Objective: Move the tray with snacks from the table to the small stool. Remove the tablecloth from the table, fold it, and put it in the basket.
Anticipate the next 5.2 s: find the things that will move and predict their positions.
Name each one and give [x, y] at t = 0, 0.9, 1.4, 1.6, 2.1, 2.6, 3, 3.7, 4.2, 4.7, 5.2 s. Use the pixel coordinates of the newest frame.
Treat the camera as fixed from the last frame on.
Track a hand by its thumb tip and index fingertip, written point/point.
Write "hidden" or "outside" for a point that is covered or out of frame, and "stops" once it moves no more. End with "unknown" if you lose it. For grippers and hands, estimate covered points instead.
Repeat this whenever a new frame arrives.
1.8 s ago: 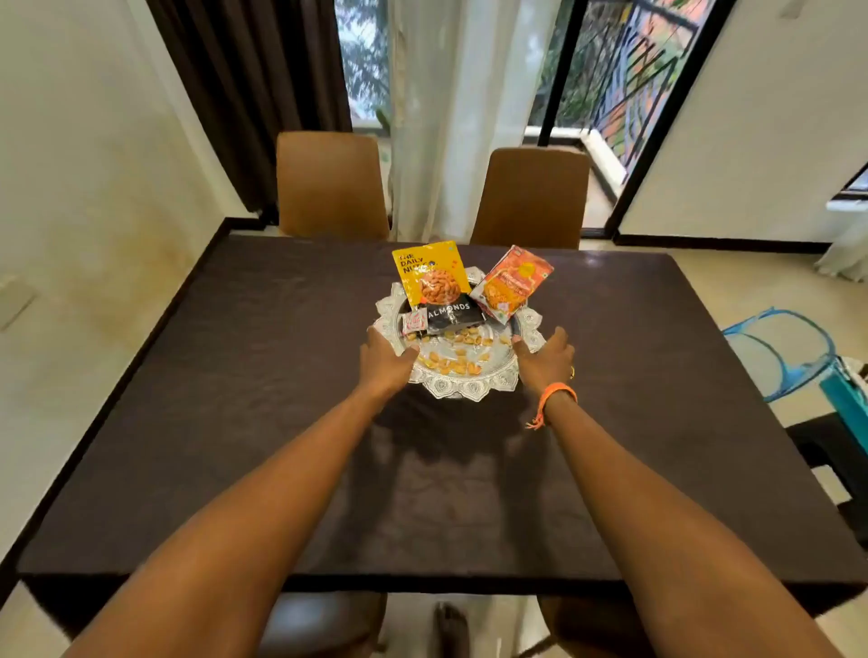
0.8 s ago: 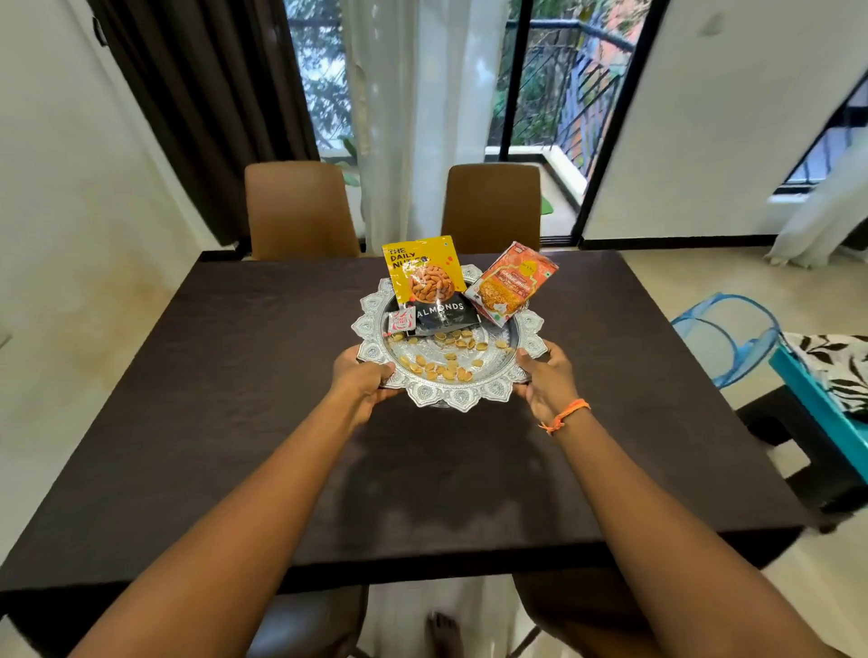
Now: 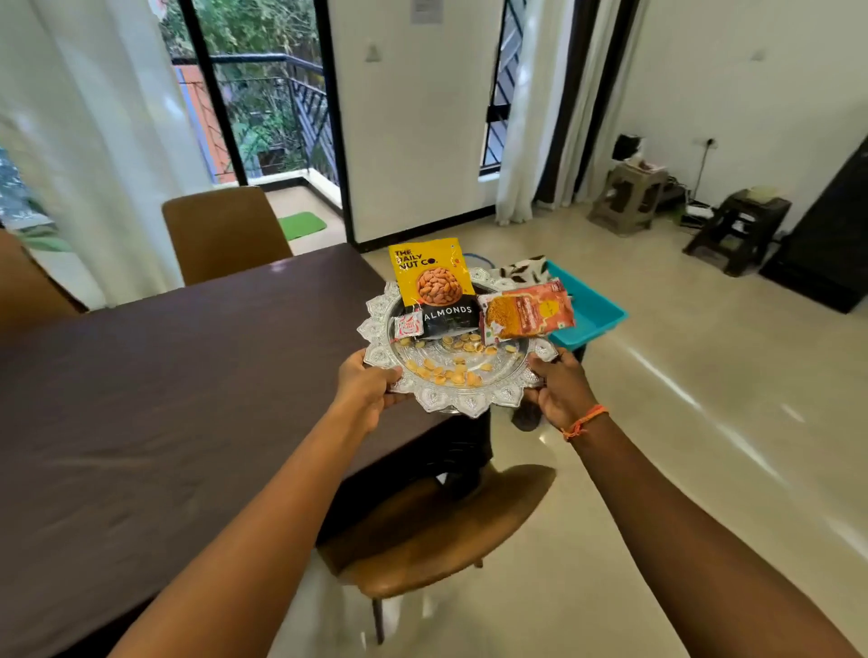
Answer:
silver tray with snacks: [456, 345] [614, 286] [600, 277] [590, 274] [592, 295] [591, 302] [589, 300] [589, 300] [589, 300] hidden hidden
dark brown tablecloth: [170, 414] [170, 414] [170, 414] [170, 414] [170, 414] [170, 414] [170, 414] [170, 414] [170, 414] [250, 395] [233, 399]
left hand: [398, 374]/[388, 353] [584, 302]/[574, 291] [583, 288]/[574, 278] [576, 287]/[569, 275] [581, 308]/[572, 301] [583, 314]/[569, 309] [571, 305]/[552, 309] [516, 356]/[501, 370] [481, 382]/[477, 399] [449, 348]/[428, 360] [408, 363]/[399, 372]
right hand: [524, 361]/[530, 345] [660, 296]/[661, 288] [632, 285]/[630, 278] [618, 280]/[616, 275] [619, 297]/[617, 297] [619, 308]/[618, 307] [627, 297]/[641, 300] [532, 303]/[529, 300] [480, 360]/[482, 357] [433, 322]/[436, 311] [468, 342]/[419, 322]

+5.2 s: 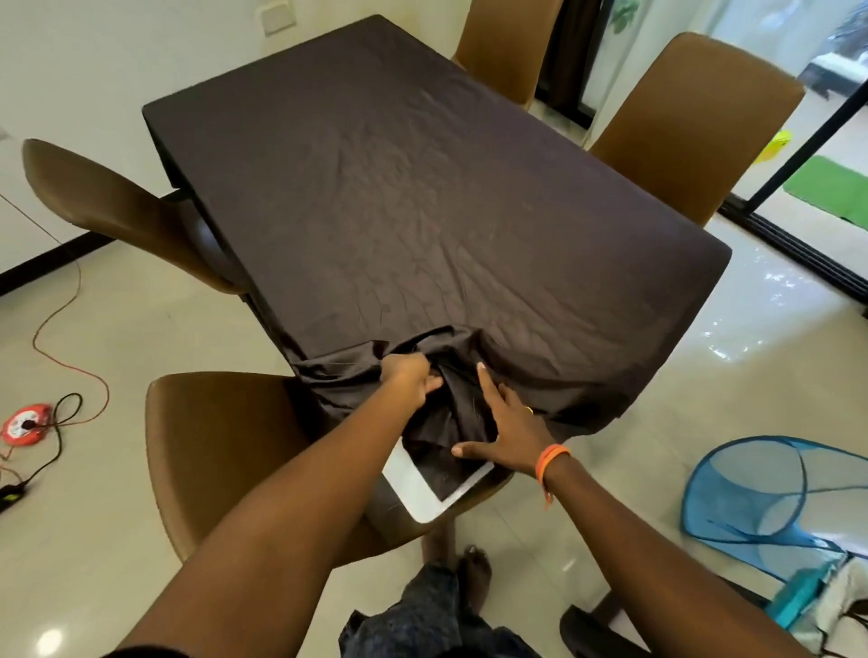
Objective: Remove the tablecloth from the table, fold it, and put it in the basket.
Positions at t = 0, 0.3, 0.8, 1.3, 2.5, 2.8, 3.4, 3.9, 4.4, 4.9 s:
dark brown tablecloth: [420, 224] [419, 215] [406, 211] [402, 218] [416, 215] [410, 214] [392, 219] [384, 217] [379, 222] [364, 180]
left hand: [425, 365]/[421, 360] [445, 340]/[441, 331] [457, 350]/[451, 357] [466, 336]/[465, 307] [510, 318]/[486, 305] [517, 319]/[488, 306] [498, 292]/[476, 296] [499, 264]/[480, 276] [487, 295]/[480, 293] [481, 229]/[470, 216]
right hand: [454, 447]/[484, 363] [500, 355]/[501, 330] [483, 367]/[479, 320] [651, 325]/[646, 266] [557, 300]/[568, 300] [628, 246]/[651, 224] [573, 269]/[574, 275] [516, 254]/[528, 247] [496, 265]/[515, 244] [490, 201]/[504, 181]

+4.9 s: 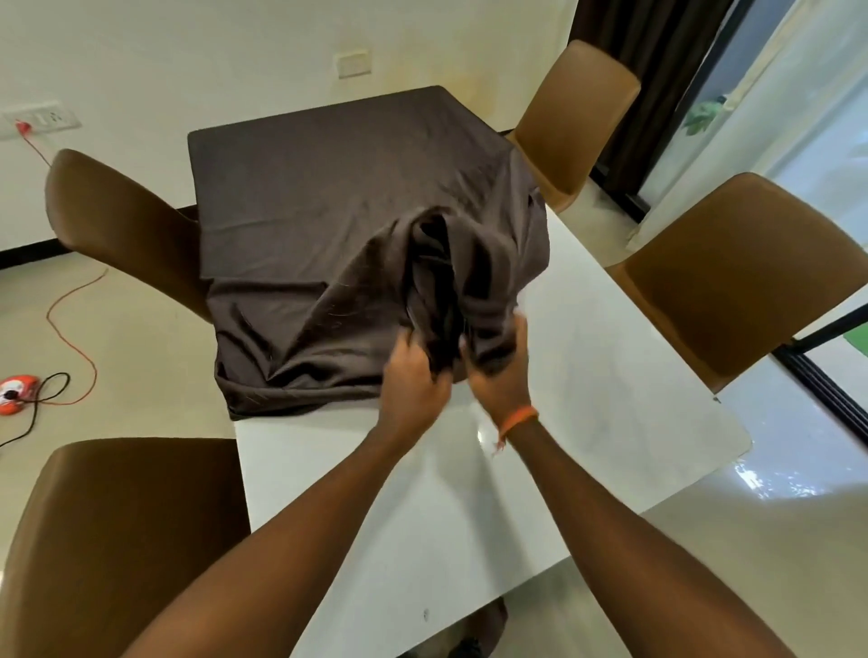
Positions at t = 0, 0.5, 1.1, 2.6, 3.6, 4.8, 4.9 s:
dark brown tablecloth: [373, 251] [374, 271] [398, 274] [146, 206] [263, 179] [290, 168] [289, 171]
left hand: [447, 377]/[440, 356] [505, 387]/[430, 378] [479, 441]/[468, 423] [201, 338]/[200, 307] [226, 247]/[239, 227] [265, 193]/[262, 197] [273, 195]/[270, 200]
right hand: [462, 352]/[487, 328] [501, 479]/[501, 480] [472, 402]/[511, 375] [181, 363]/[254, 339] [285, 303]/[308, 304] [310, 254]/[343, 249] [303, 251]/[340, 244]

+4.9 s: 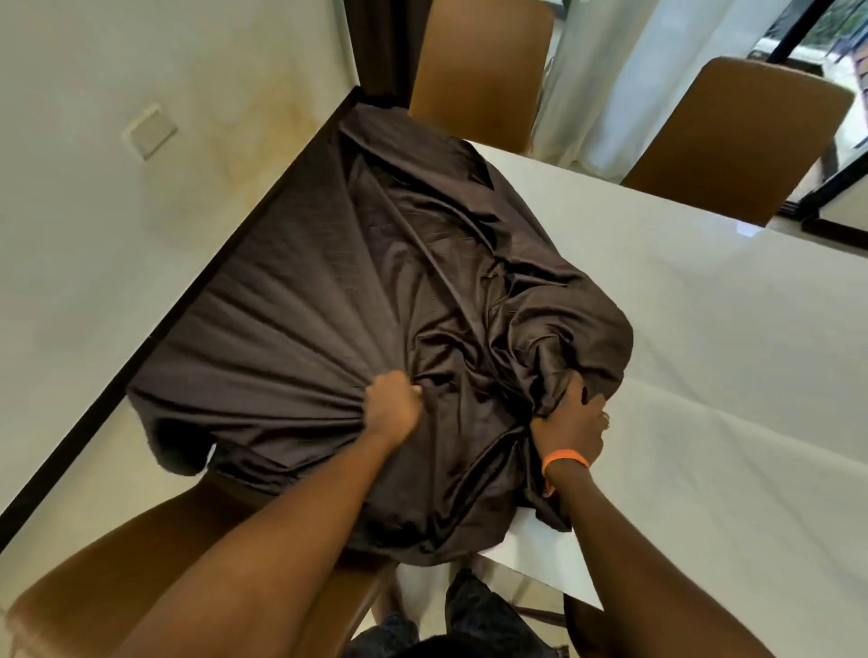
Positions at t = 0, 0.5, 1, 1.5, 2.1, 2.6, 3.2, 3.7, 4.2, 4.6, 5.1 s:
dark brown tablecloth: [400, 339] [377, 324] [379, 326] [384, 326] [381, 342] [386, 332] [399, 314] [404, 297] [407, 306] [427, 337] [452, 343]
left hand: [417, 384]/[402, 391] [456, 401]/[468, 388] [374, 398]/[367, 400] [498, 391]/[509, 390] [396, 432]/[380, 434] [375, 461]/[331, 406] [512, 392]/[505, 391] [521, 387]/[463, 371] [489, 407]/[465, 367] [472, 445]/[503, 357] [480, 442]/[494, 393]
right hand: [537, 417]/[576, 376] [474, 410]/[525, 355] [500, 399]/[537, 363] [458, 430]/[535, 357] [494, 415]/[536, 366] [500, 416]/[540, 365] [492, 416]/[537, 366] [553, 347]/[542, 357] [492, 292]/[482, 258] [561, 422]/[559, 427] [484, 332]/[503, 291]

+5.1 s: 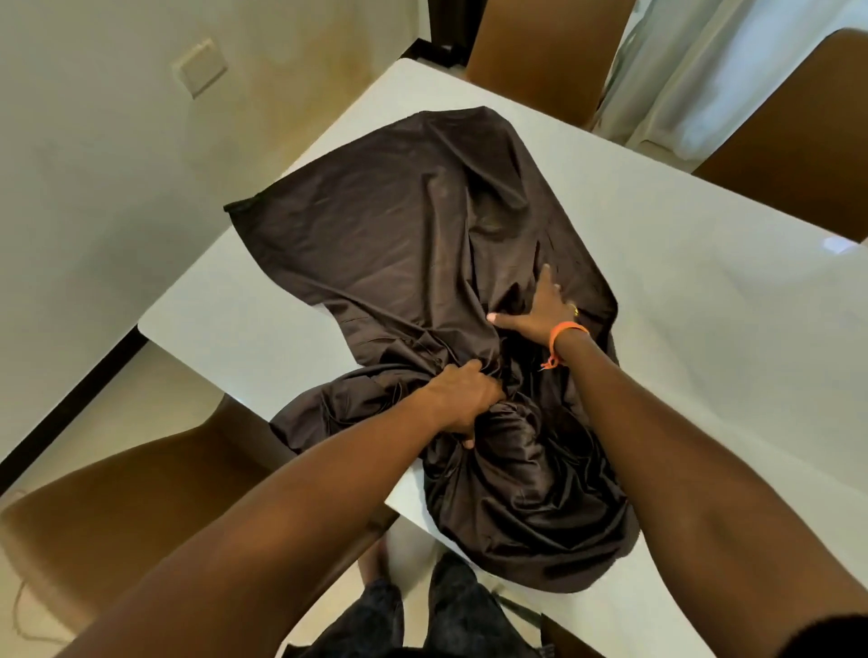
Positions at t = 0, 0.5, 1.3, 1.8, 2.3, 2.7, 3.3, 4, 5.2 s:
dark brown tablecloth: [454, 332] [431, 366] [433, 373] [449, 386] [451, 382] [462, 389] [487, 386] [460, 390] [498, 421]
left hand: [466, 443]/[490, 393] [459, 432]/[477, 353] [334, 487]/[346, 383] [424, 418]/[420, 415] [449, 460]/[392, 379] [452, 444]/[414, 373] [503, 439]/[519, 431] [437, 375]/[398, 351] [461, 394]/[484, 369]
right hand: [491, 327]/[520, 284] [499, 415]/[499, 414] [464, 475]/[461, 386] [475, 440]/[503, 374] [476, 430]/[504, 364] [532, 462]/[613, 427] [526, 430]/[529, 382] [434, 457]/[445, 417] [589, 461]/[627, 407]

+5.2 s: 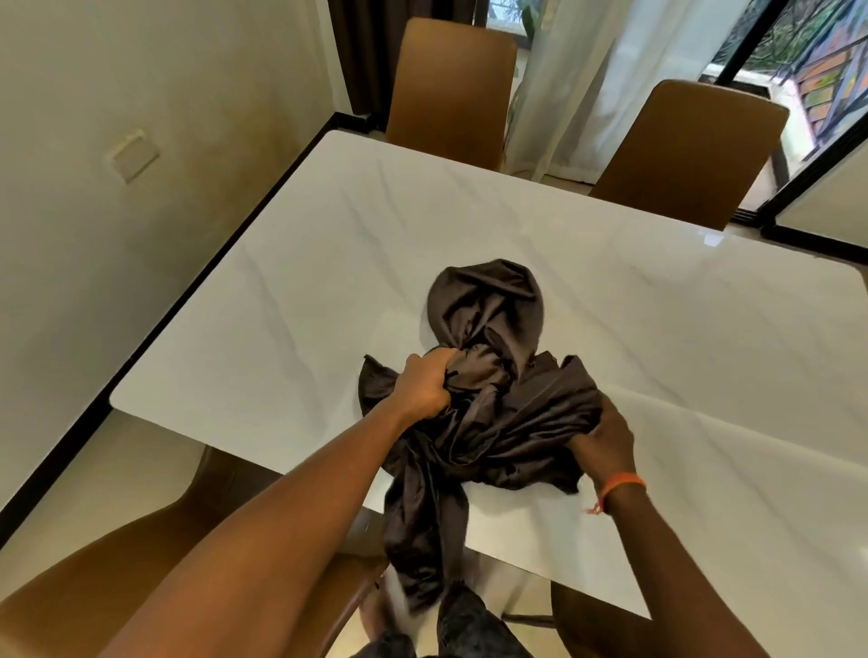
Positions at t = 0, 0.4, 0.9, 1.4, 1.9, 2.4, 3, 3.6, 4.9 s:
dark brown tablecloth: [481, 407] [485, 410] [472, 418] [480, 421] [485, 408] [474, 416] [461, 436] [517, 482] outside
left hand: [446, 392]/[461, 367] [461, 395]/[459, 392] [433, 424]/[385, 389] [451, 392]/[431, 408] [433, 416]/[423, 404] [462, 399]/[458, 409] [467, 416]/[428, 415] [523, 496]/[512, 457] outside
right hand: [562, 420]/[582, 371] [523, 420]/[489, 347] [501, 391]/[493, 375] [500, 376]/[500, 366] [496, 407]/[501, 398] [463, 445]/[466, 427] [475, 459]/[463, 385] [519, 539]/[526, 464] outside

